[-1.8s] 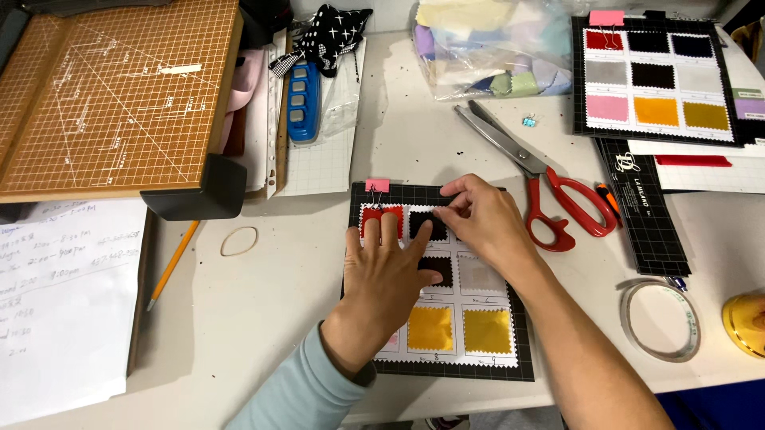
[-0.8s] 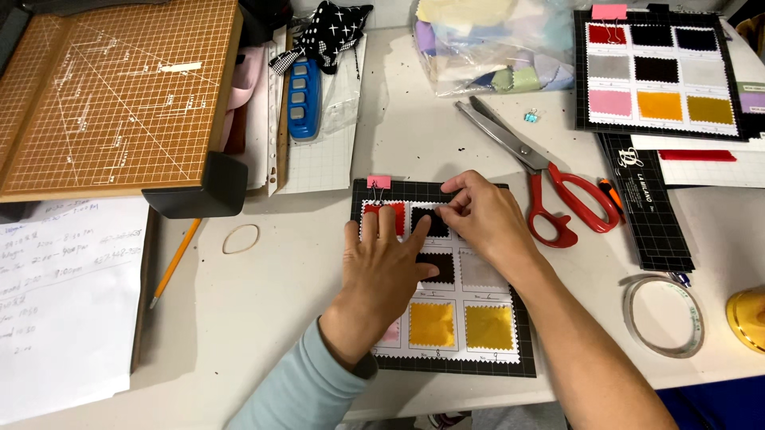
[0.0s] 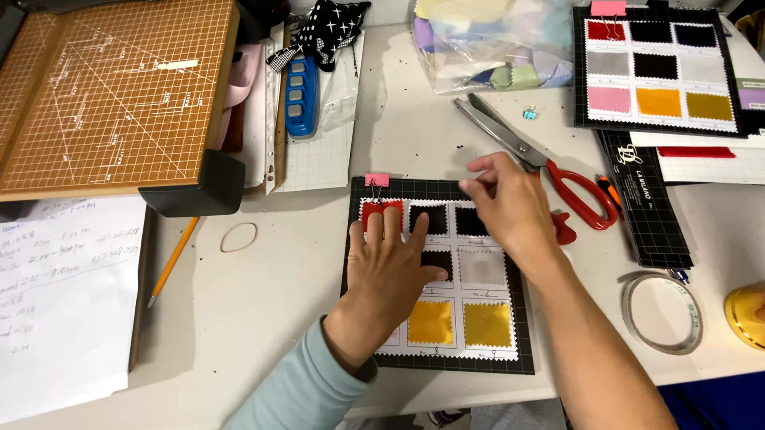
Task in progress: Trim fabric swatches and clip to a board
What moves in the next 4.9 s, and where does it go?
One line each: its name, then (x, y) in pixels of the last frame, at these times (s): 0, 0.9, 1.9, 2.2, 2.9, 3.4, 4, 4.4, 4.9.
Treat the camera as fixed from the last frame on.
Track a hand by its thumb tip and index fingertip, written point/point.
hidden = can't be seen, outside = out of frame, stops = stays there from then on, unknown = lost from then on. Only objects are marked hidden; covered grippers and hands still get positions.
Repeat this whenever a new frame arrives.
black gridded board with fabric swatch card: (435, 274) (435, 274) (435, 274) (435, 274) (435, 274) (434, 274) (447, 261) (454, 248) (456, 226)
black fabric swatch: (428, 220) (436, 220) (431, 219) (432, 220) (431, 221) (430, 220) (440, 210) (440, 196) (437, 173)
left hand: (445, 273)/(423, 226) (470, 265)/(442, 217) (407, 245)/(409, 218) (405, 256)/(409, 239) (390, 238)/(418, 227) (357, 207)/(350, 197) (375, 186)/(364, 175) (349, 169)/(360, 184) (343, 159)/(360, 167)
right hand: (468, 185)/(473, 173) (503, 175)/(496, 171) (457, 206)/(445, 202) (460, 220)/(450, 220) (469, 211)/(454, 212) (520, 189)/(518, 176) (520, 173)/(541, 150) (530, 161)/(551, 130) (512, 181)/(505, 180)

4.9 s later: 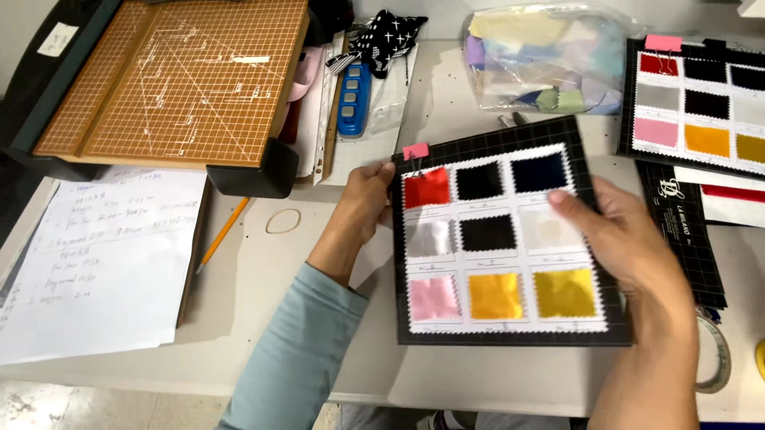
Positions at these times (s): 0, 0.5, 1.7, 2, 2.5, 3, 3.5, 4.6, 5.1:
black gridded board with fabric swatch card: (493, 234) (563, 200) (487, 173) (490, 175) (473, 222) (470, 258) stops
black fabric swatch: (479, 182) (524, 150) (493, 122) (495, 124) (473, 171) (467, 211) (467, 214) stops
left hand: (389, 160)/(403, 169) (399, 174)/(406, 162) (390, 133)/(409, 116) (391, 134)/(409, 118) (402, 163)/(406, 149) (405, 214)/(387, 180) (435, 215)/(444, 184) (442, 239)/(441, 199) (445, 242)/(444, 200)
right hand: (555, 197)/(547, 196) (609, 118)/(628, 137) (590, 153)/(574, 141) (597, 152)/(572, 137) (543, 184)/(545, 165) (529, 228)/(554, 192) (527, 198)/(522, 180) (478, 210)/(482, 185) (470, 215)/(470, 192)

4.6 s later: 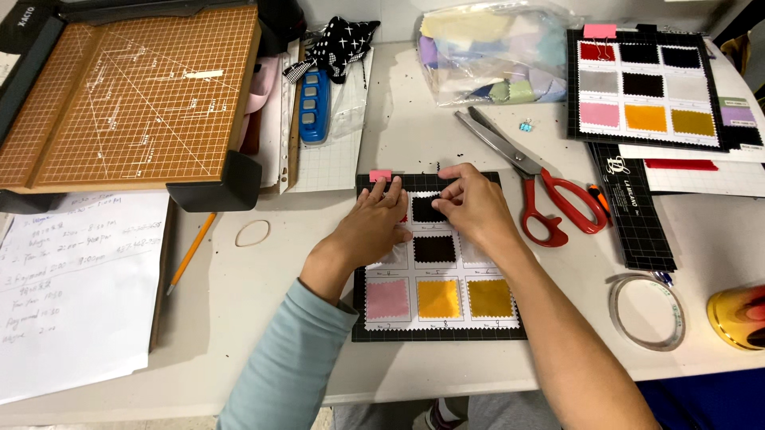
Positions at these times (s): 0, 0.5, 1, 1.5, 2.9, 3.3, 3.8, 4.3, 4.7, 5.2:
black fabric swatch: (428, 209) (426, 210) (424, 210) (424, 214) (423, 173) (391, 155) (371, 151) (345, 128) (301, 118) (280, 117)
red-handled pinking shears: (534, 171) (534, 171) (534, 171) (534, 171) (534, 171) (535, 170) (533, 167) (505, 118) (371, 183) (365, 190)
left hand: (410, 234)/(407, 196) (414, 237)/(409, 196) (416, 238)/(409, 196) (415, 237)/(409, 195) (422, 180)/(426, 160) (395, 160)/(391, 148) (376, 149)/(368, 139) (354, 134)/(336, 112) (312, 123)/(283, 98) (306, 123)/(272, 92)
right hand: (441, 203)/(443, 178) (433, 208)/(432, 186) (431, 212)/(440, 207) (435, 217)/(451, 216) (445, 183)/(448, 154) (550, 210)/(560, 191) (529, 226)/(551, 199) (484, 178)/(496, 169) (386, 256)/(386, 219) (395, 273)/(375, 220)

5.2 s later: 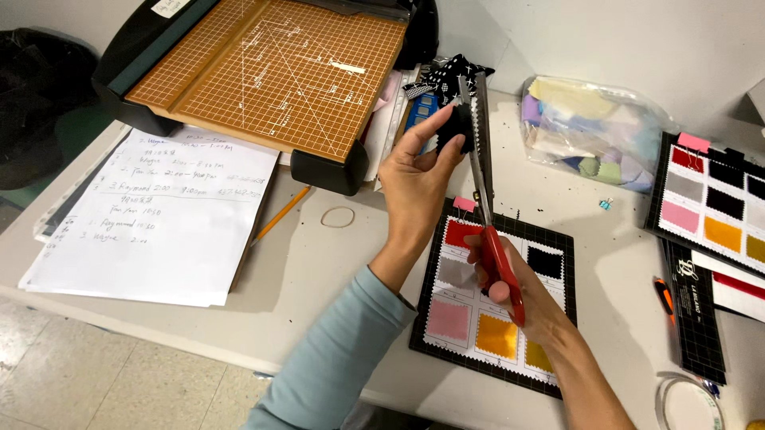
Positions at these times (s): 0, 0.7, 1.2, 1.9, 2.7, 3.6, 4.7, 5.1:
red-handled pinking shears: (485, 213) (483, 216) (481, 216) (480, 217) (480, 216) (479, 215) (536, 199) (626, 238)
left hand: (465, 139)/(449, 105) (463, 142)/(452, 107) (465, 142)/(454, 107) (462, 141)/(449, 107) (459, 139)/(445, 106) (458, 139)/(444, 103) (459, 141)/(445, 104) (474, 152)/(463, 115)
right hand: (498, 296)/(467, 242) (494, 306)/(466, 253) (488, 301)/(463, 256) (480, 297)/(464, 260) (481, 293)/(471, 265) (472, 287)/(467, 264) (515, 254)/(525, 242) (602, 280)/(637, 299)

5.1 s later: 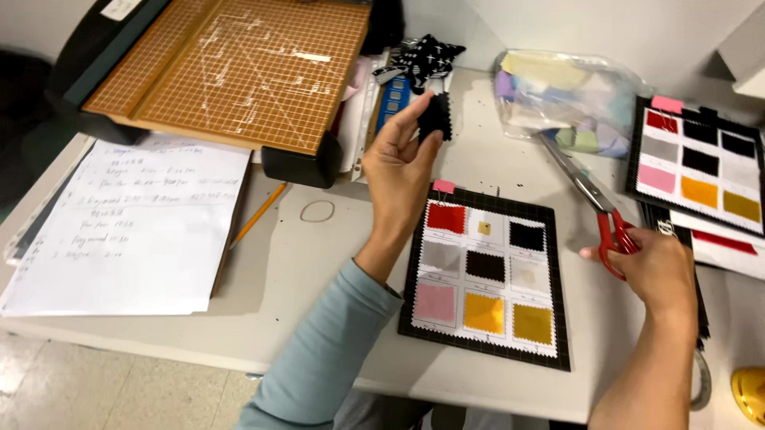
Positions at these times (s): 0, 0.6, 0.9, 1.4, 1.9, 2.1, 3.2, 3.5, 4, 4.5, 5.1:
black fabric swatch: (435, 117) (470, 154) (493, 180) (510, 221) (505, 223) (498, 226) stops
left hand: (441, 133)/(427, 96) (469, 158)/(448, 125) (492, 185)/(481, 153) (510, 236)/(509, 182) (456, 246)/(472, 237) (448, 259)/(466, 240) (481, 249)/(482, 224) (481, 248)/(481, 225) (480, 252)/(481, 228) (481, 252)/(481, 230) (492, 249)/(485, 226)
right hand: (584, 250)/(619, 265) (599, 261)/(607, 258) (596, 248)/(607, 229) (522, 216)/(534, 214) (511, 225)/(509, 213) (503, 227)/(499, 213) (501, 227)/(493, 212) (503, 226)/(497, 210) (508, 221)/(509, 201) stops

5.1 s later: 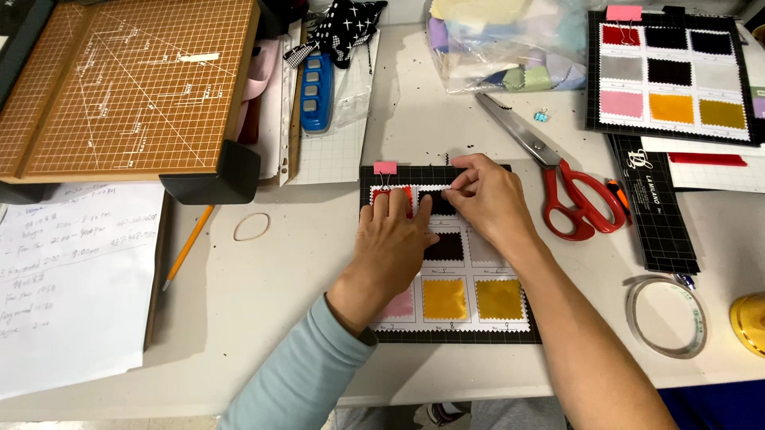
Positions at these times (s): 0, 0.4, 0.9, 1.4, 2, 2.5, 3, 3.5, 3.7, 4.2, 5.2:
left hand: (434, 231)/(426, 205) (447, 235)/(431, 200) (452, 233)/(437, 199) (423, 202)/(417, 187) (417, 214)/(416, 195) (417, 218)/(422, 203) (416, 218)/(421, 202) (415, 217)/(422, 202) (414, 218)/(420, 203) (417, 217)/(420, 201) (438, 225)/(438, 201)
right hand: (452, 198)/(453, 167) (458, 198)/(461, 166) (489, 170)/(479, 158) (475, 182)/(470, 175) (445, 197)/(460, 170) (441, 194)/(447, 173) (441, 194)/(449, 175) (440, 189)/(457, 174) (447, 195)/(464, 175) (450, 201)/(460, 179) (454, 198)/(460, 177)

